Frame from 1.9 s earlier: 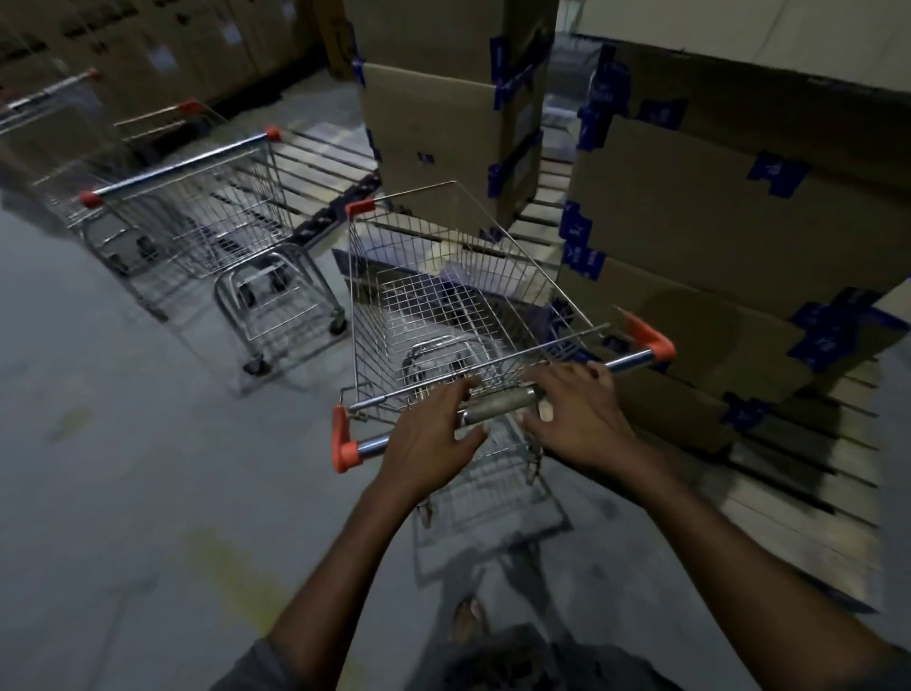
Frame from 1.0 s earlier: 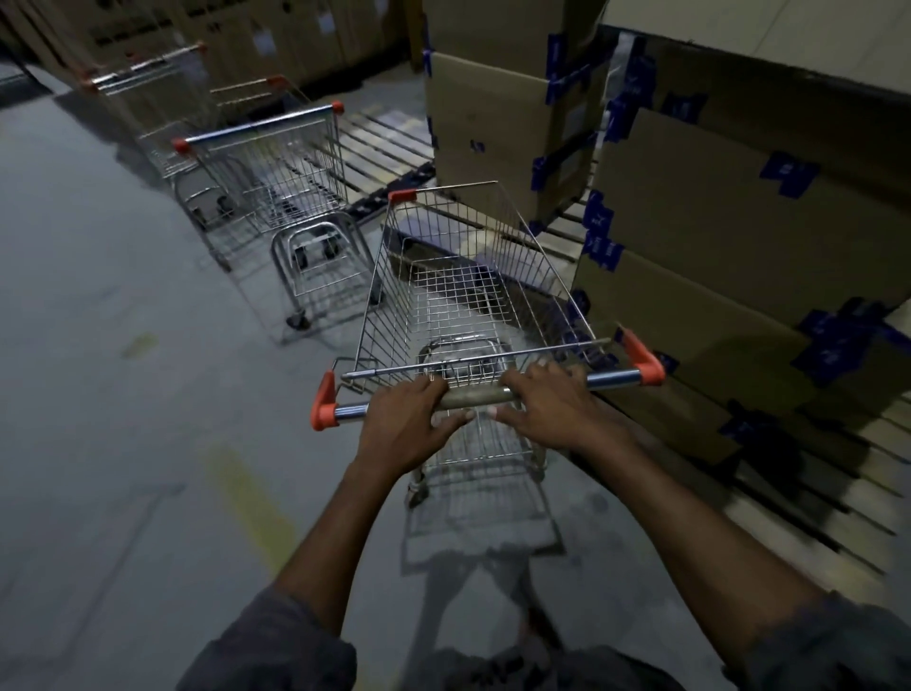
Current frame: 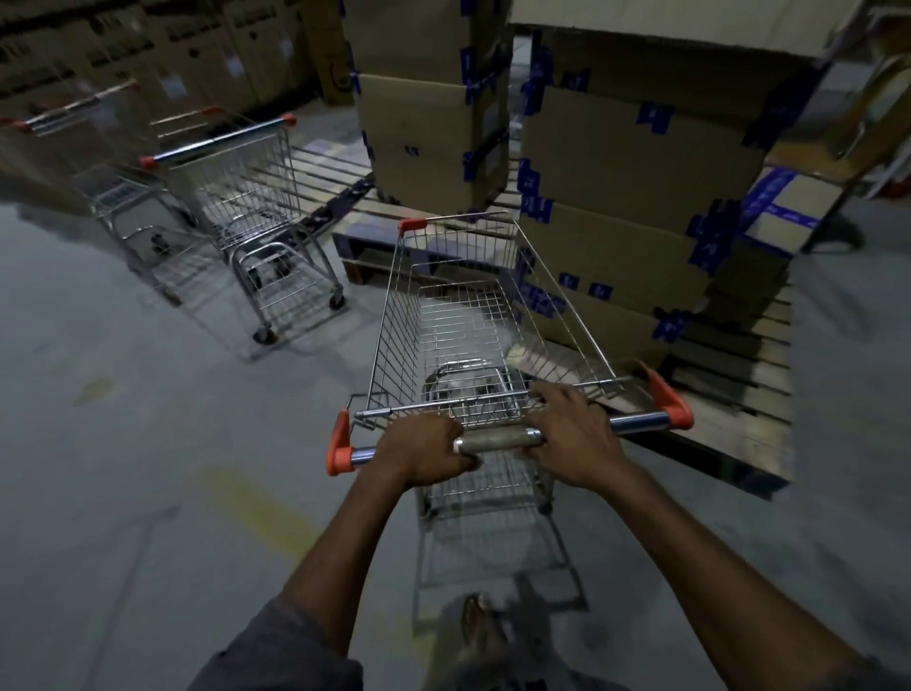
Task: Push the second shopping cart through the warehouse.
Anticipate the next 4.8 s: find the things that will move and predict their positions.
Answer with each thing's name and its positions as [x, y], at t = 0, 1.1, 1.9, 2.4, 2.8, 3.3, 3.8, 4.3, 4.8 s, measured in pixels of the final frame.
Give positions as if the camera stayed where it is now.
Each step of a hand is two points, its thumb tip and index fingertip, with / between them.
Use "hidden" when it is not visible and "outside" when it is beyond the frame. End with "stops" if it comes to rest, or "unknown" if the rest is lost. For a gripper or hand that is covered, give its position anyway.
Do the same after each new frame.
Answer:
wire shopping cart with taped handle: [473, 345] [509, 581] outside outside hidden hidden hidden hidden hidden
left hand: [478, 457]/[451, 447] outside outside outside outside unknown
right hand: [522, 447]/[522, 424] outside outside outside unknown

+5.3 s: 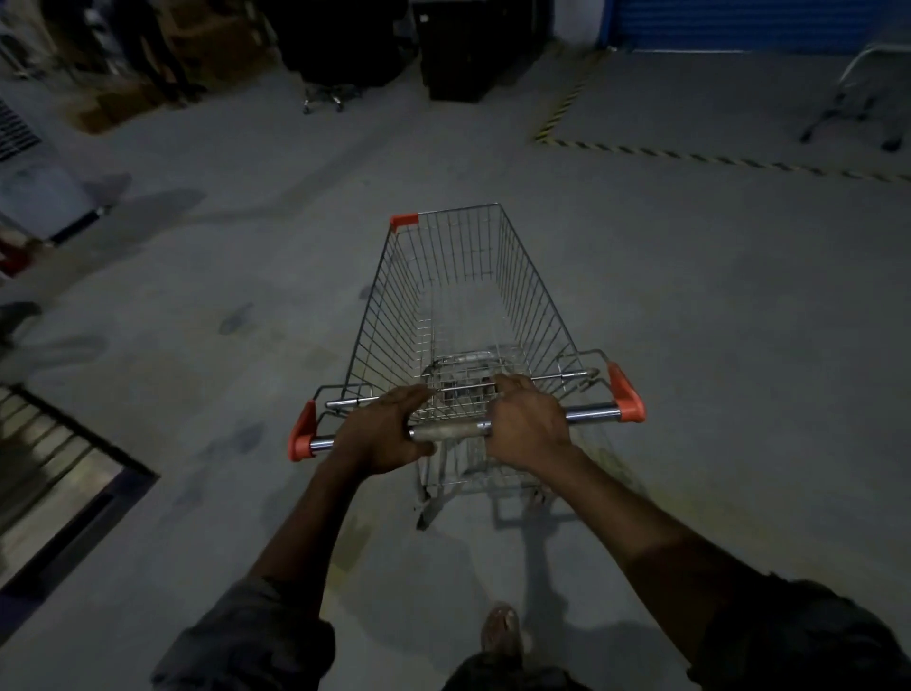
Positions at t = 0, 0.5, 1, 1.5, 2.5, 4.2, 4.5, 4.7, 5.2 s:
wire shopping cart with taped handle: [458, 328] [525, 242] [610, 182] [666, 124] [745, 45] outside outside outside outside
left hand: [440, 444]/[435, 381] [508, 344]/[507, 299] [575, 271]/[562, 253] [622, 212]/[607, 210] [700, 116]/[695, 111] [795, 22]/[799, 9] [801, 15]/[806, 1] [808, 0]/outside outside
right hand: [493, 436]/[497, 415] [552, 343]/[554, 328] [623, 284]/[630, 275] [663, 227]/[673, 213] [734, 122]/[737, 133] [829, 23]/[832, 31] [836, 14]/[843, 22] [840, 4]/[841, 9] outside

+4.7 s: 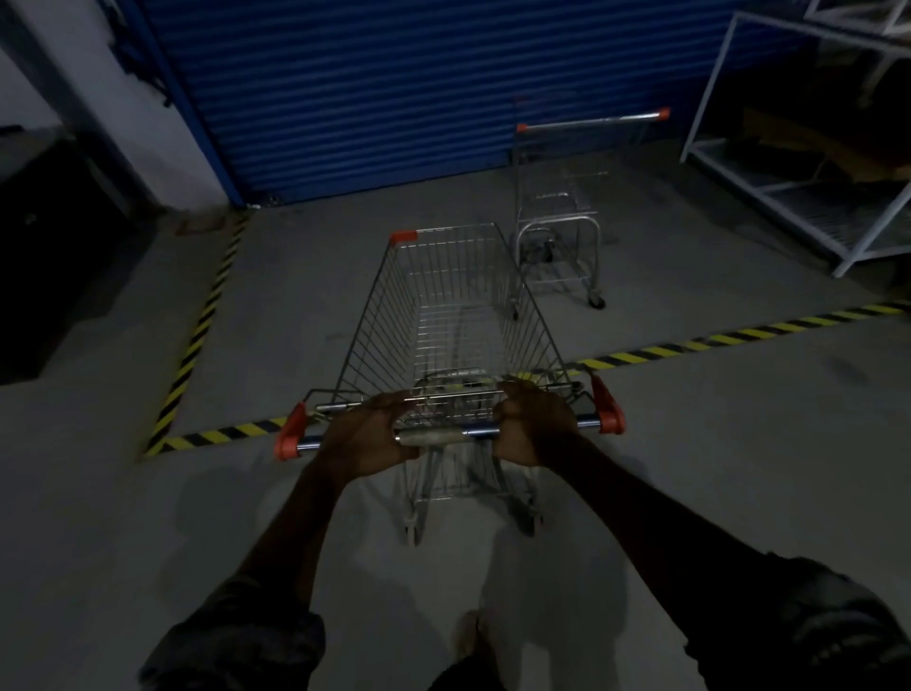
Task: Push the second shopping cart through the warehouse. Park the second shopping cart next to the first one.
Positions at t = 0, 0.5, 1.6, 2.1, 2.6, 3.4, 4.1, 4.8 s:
wire shopping cart with taped handle: [453, 345] [437, 243] [423, 127] [434, 110] [447, 102] [439, 127] [439, 127] hidden
left hand: [419, 442]/[416, 404] [433, 322]/[429, 297] [418, 189]/[417, 166] [420, 173]/[418, 148] [433, 185]/[425, 147] [385, 176]/[364, 158] [336, 232]/[311, 237] [322, 376]/[281, 409]
right hand: [495, 446]/[498, 424] [491, 319]/[494, 310] [468, 183]/[467, 184] [470, 158]/[470, 161] [476, 159]/[476, 151] [413, 185]/[415, 172] [357, 224]/[354, 225] [315, 343]/[306, 350]

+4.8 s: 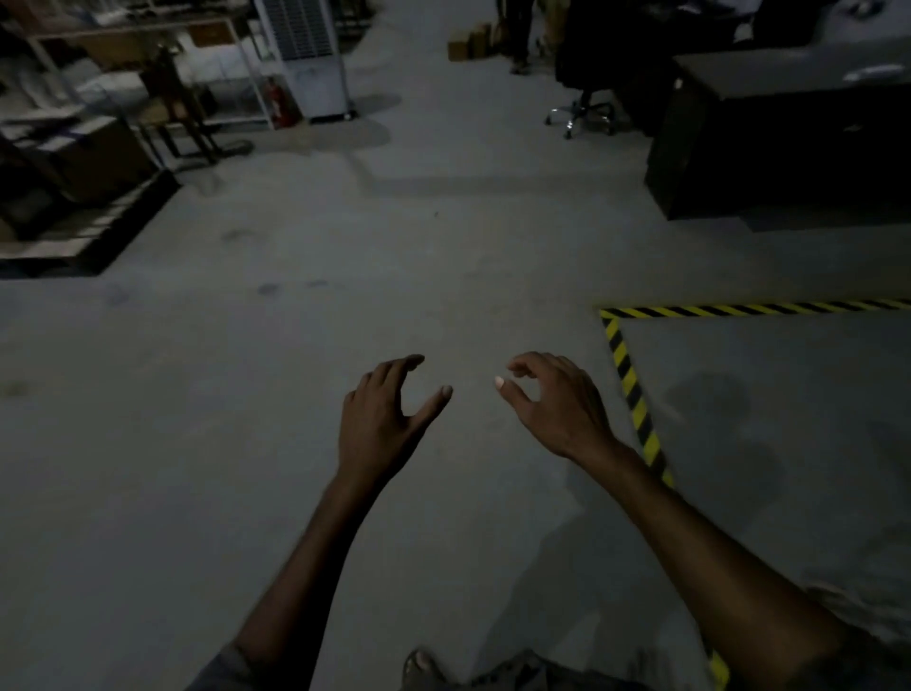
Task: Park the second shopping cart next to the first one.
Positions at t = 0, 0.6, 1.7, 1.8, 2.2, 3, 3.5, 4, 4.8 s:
left hand: [446, 388]/[421, 359] [203, 351]/[186, 332] outside outside outside outside outside outside outside
right hand: [500, 378]/[510, 374] [239, 323]/[251, 331] outside outside outside outside outside outside outside

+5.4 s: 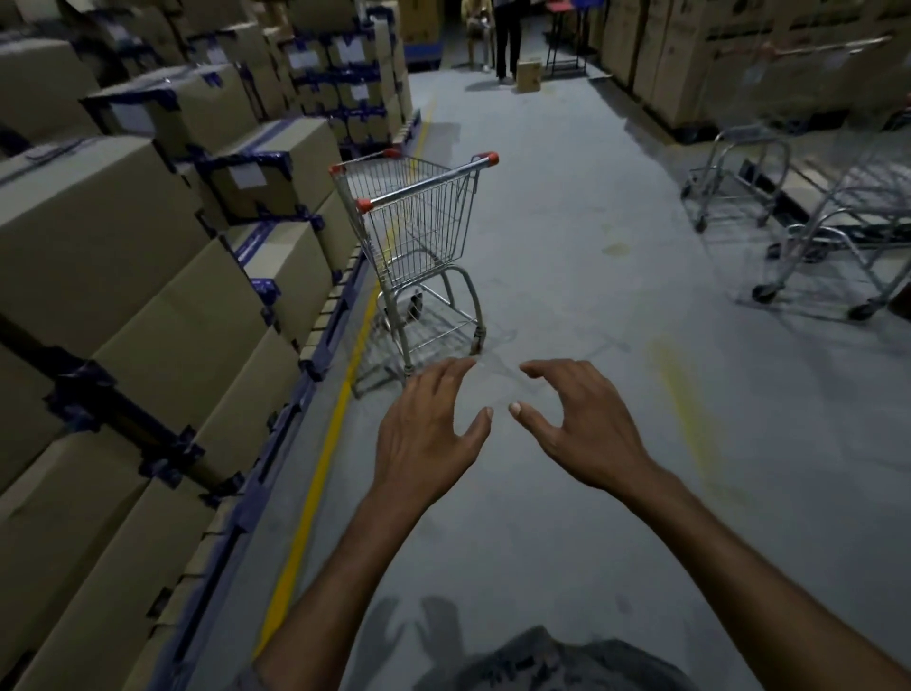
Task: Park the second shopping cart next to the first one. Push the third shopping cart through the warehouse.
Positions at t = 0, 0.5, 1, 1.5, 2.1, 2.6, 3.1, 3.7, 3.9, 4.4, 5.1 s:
wire shopping cart with orange corners: [416, 245] [416, 245] [416, 245] [411, 148] [409, 156] [419, 176] [447, 189] [488, 204] [499, 215] [518, 262] [592, 320]
left hand: [488, 407]/[472, 359] [435, 243]/[425, 218] [416, 191]/[408, 168] [428, 192]/[418, 165] [426, 199]/[423, 175] [426, 222]/[415, 197] [464, 241]/[445, 222] [523, 261]/[491, 244] [541, 275]/[504, 258] [563, 327]/[547, 323] [685, 376]/[625, 366]
right hand: [517, 404]/[525, 367] [471, 264]/[476, 241] [439, 180]/[444, 163] [443, 181]/[440, 157] [452, 192]/[445, 178] [452, 216]/[452, 205] [491, 227]/[488, 227] [551, 243]/[529, 235] [565, 256]/[535, 242] [594, 309]/[590, 297] [682, 363]/[644, 360]

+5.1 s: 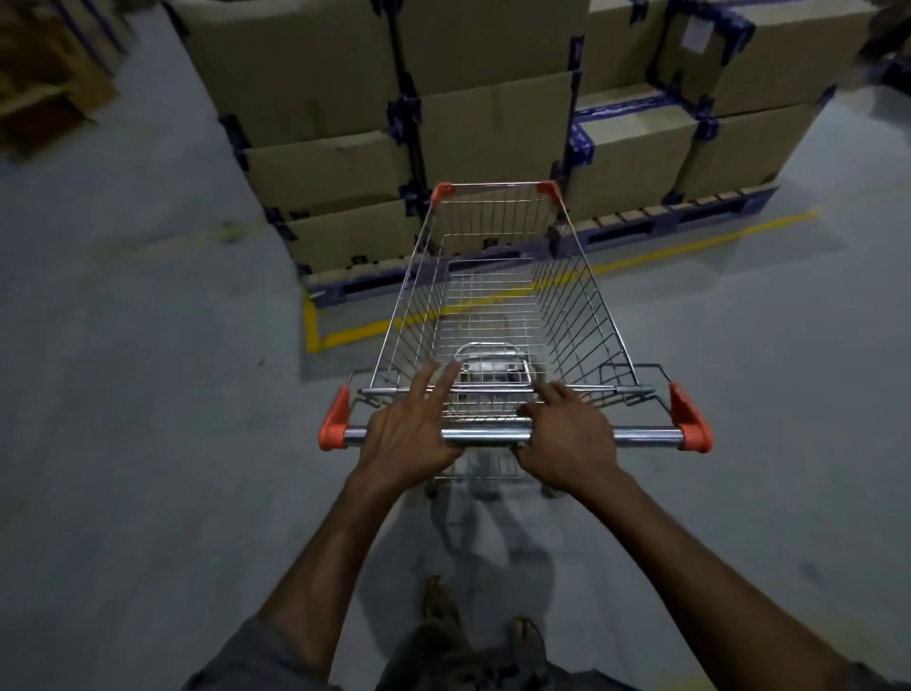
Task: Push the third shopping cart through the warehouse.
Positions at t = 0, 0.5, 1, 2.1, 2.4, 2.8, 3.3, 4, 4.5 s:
wire shopping cart with orange corners: [495, 321] [333, 382] [138, 426] outside outside outside outside outside outside
left hand: [474, 439]/[453, 368] [329, 512]/[306, 448] [139, 553]/[124, 496] outside outside outside outside outside outside
right hand: [516, 451]/[519, 418] [388, 512]/[394, 464] [220, 523]/[237, 500] [7, 392]/[16, 382] outside outside outside outside outside

